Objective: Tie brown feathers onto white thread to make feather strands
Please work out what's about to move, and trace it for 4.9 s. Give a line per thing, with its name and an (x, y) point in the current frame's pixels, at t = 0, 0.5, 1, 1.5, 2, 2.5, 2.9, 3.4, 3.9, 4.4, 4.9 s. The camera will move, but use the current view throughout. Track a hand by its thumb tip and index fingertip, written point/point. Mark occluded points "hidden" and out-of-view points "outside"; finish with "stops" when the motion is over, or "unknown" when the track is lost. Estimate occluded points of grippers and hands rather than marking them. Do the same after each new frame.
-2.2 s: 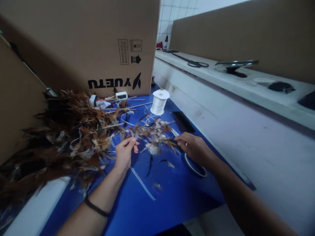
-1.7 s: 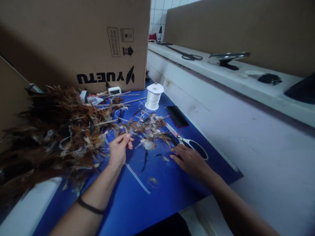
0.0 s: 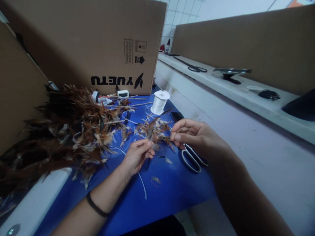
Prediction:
bunch of brown feathers: (150, 130) (153, 132) (144, 125) (144, 125) (133, 122) (162, 133) (150, 126) (121, 105) (64, 82) (107, 96) (137, 116)
small tied feather tuft: (167, 141) (167, 141) (167, 141) (167, 141) (167, 141) (169, 143) (170, 145) (180, 149) (182, 148) (178, 143) (178, 143)
left hand: (153, 143)/(153, 146) (158, 150)/(160, 152) (149, 140)/(149, 142) (147, 138)/(148, 139) (137, 133)/(138, 132) (162, 150)/(163, 154) (152, 139)/(153, 142) (128, 124)/(128, 125) (92, 111)/(91, 112) (118, 122)/(119, 123) (140, 132)/(141, 135)
right hand: (174, 136)/(174, 132) (158, 134)/(159, 127) (165, 154)/(159, 155) (188, 163)/(185, 168) (197, 149)/(196, 151) (171, 146)/(171, 152) (178, 141)/(178, 144) (187, 140)/(186, 144) (186, 135)/(185, 137) (163, 124)/(161, 123) (142, 146)/(138, 128)

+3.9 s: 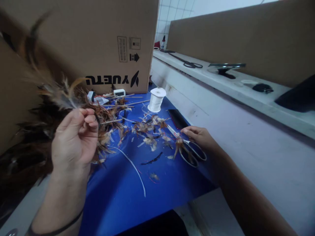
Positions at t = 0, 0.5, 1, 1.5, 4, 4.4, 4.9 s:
bunch of brown feathers: (52, 82) (98, 95) (132, 114) (138, 118) (156, 143) (163, 147) (158, 144)
small tied feather tuft: (179, 145) (174, 141) stops
left hand: (85, 111)/(84, 112) (112, 121)/(113, 122) (135, 130)/(137, 134) (140, 133)/(142, 136) (143, 145)/(146, 148) (152, 148)/(155, 151) (148, 148)/(150, 151)
right hand: (183, 131)/(182, 134) (159, 122)/(157, 121) (138, 144)/(134, 127) (154, 135)/(151, 139) unknown

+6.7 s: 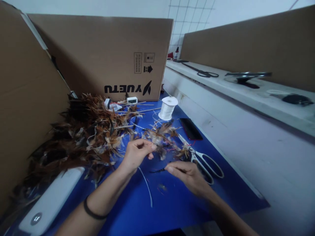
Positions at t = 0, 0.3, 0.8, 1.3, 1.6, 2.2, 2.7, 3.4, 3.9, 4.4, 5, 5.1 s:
bunch of brown feathers: (159, 142) (160, 141) (159, 137) (151, 127) (155, 128) (156, 128) (155, 128) (149, 123) stops
large silver scissors: (197, 157) (197, 157) (197, 157) (197, 157) (197, 157) (199, 157) (233, 178) (182, 205) (173, 193) stops
thin red thread: (160, 159) (162, 162) (160, 157) (159, 165) (162, 160) (161, 160) (160, 160) (156, 159) hidden hidden hidden hidden
left hand: (157, 145)/(154, 148) (156, 148)/(153, 152) (157, 145)/(154, 147) (156, 144)/(152, 145) (157, 145)/(153, 146) (157, 145)/(152, 145) (156, 144)/(153, 145) (152, 141)/(148, 141) (153, 142)/(149, 143) stops
right hand: (169, 169)/(167, 173) (174, 174)/(168, 174) (174, 180)/(169, 182) (168, 188)/(164, 194) (190, 174)/(182, 172) (213, 174)/(205, 161) (254, 195)/(243, 180) (198, 234)/(174, 207) (176, 205)/(159, 197) (175, 209)/(161, 197) (177, 209)/(161, 195) (177, 207)/(161, 194)

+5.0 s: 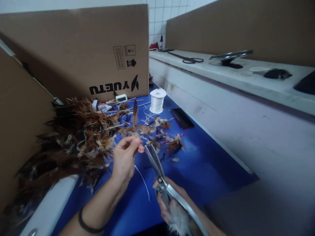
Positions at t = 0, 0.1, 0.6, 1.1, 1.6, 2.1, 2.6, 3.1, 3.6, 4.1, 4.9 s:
bunch of brown feathers: (135, 121) (135, 121) (135, 122) (137, 122) (134, 120) (141, 124) (144, 126) (152, 130) (151, 132) (152, 133) (153, 138)
large silver scissors: (164, 186) (164, 185) (163, 181) (167, 179) (189, 172) (212, 160) (211, 159) stops
thin red thread: hidden hidden (147, 155) (149, 157) (147, 155) (150, 158) (152, 161) (156, 161) (150, 154) stops
left hand: (141, 139)/(137, 140) (141, 139)/(138, 140) (142, 139)/(138, 140) (143, 141)/(139, 141) (140, 139)/(138, 140) (145, 141)/(142, 142) (148, 143)/(145, 145) (153, 147)/(151, 149) (151, 147)/(148, 147) (153, 147)/(150, 148) (151, 147)/(150, 149)
right hand: (170, 200)/(156, 189) (170, 199)/(156, 188) (168, 191)/(154, 186) (166, 185)/(155, 185) (185, 179)/(179, 173) (216, 165)/(212, 156) (214, 163)/(211, 155) (161, 165)/(160, 160) (152, 154)/(151, 155) (157, 153)/(155, 156) (156, 155)/(153, 156)

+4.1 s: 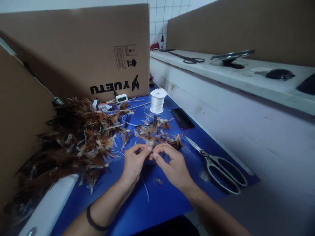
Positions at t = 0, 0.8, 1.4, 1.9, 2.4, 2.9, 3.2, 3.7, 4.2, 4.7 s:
bunch of brown feathers: (152, 133) (153, 138) (163, 153) (156, 142) (157, 142) stops
left hand: (152, 147)/(150, 148) (150, 147)/(150, 149) (158, 156)/(161, 158) (151, 148)/(152, 150) (152, 151)/(154, 154) (155, 151)/(154, 152) (155, 152)/(156, 154) (153, 151)/(155, 154) stops
right hand: (157, 153)/(154, 157) (156, 155)/(152, 156) (157, 144)/(157, 148) (154, 154)/(155, 154) (155, 147)/(157, 148) (158, 145)/(160, 145) (158, 146)/(158, 146) (158, 150)/(159, 151) stops

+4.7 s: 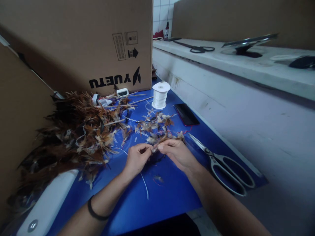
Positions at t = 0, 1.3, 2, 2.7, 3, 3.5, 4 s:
right hand: (159, 147)/(160, 147) (159, 150)/(160, 149) (160, 150)/(160, 149) (159, 147)/(160, 148) (158, 148)/(159, 149) (159, 149)/(160, 151) (164, 150)/(164, 153)

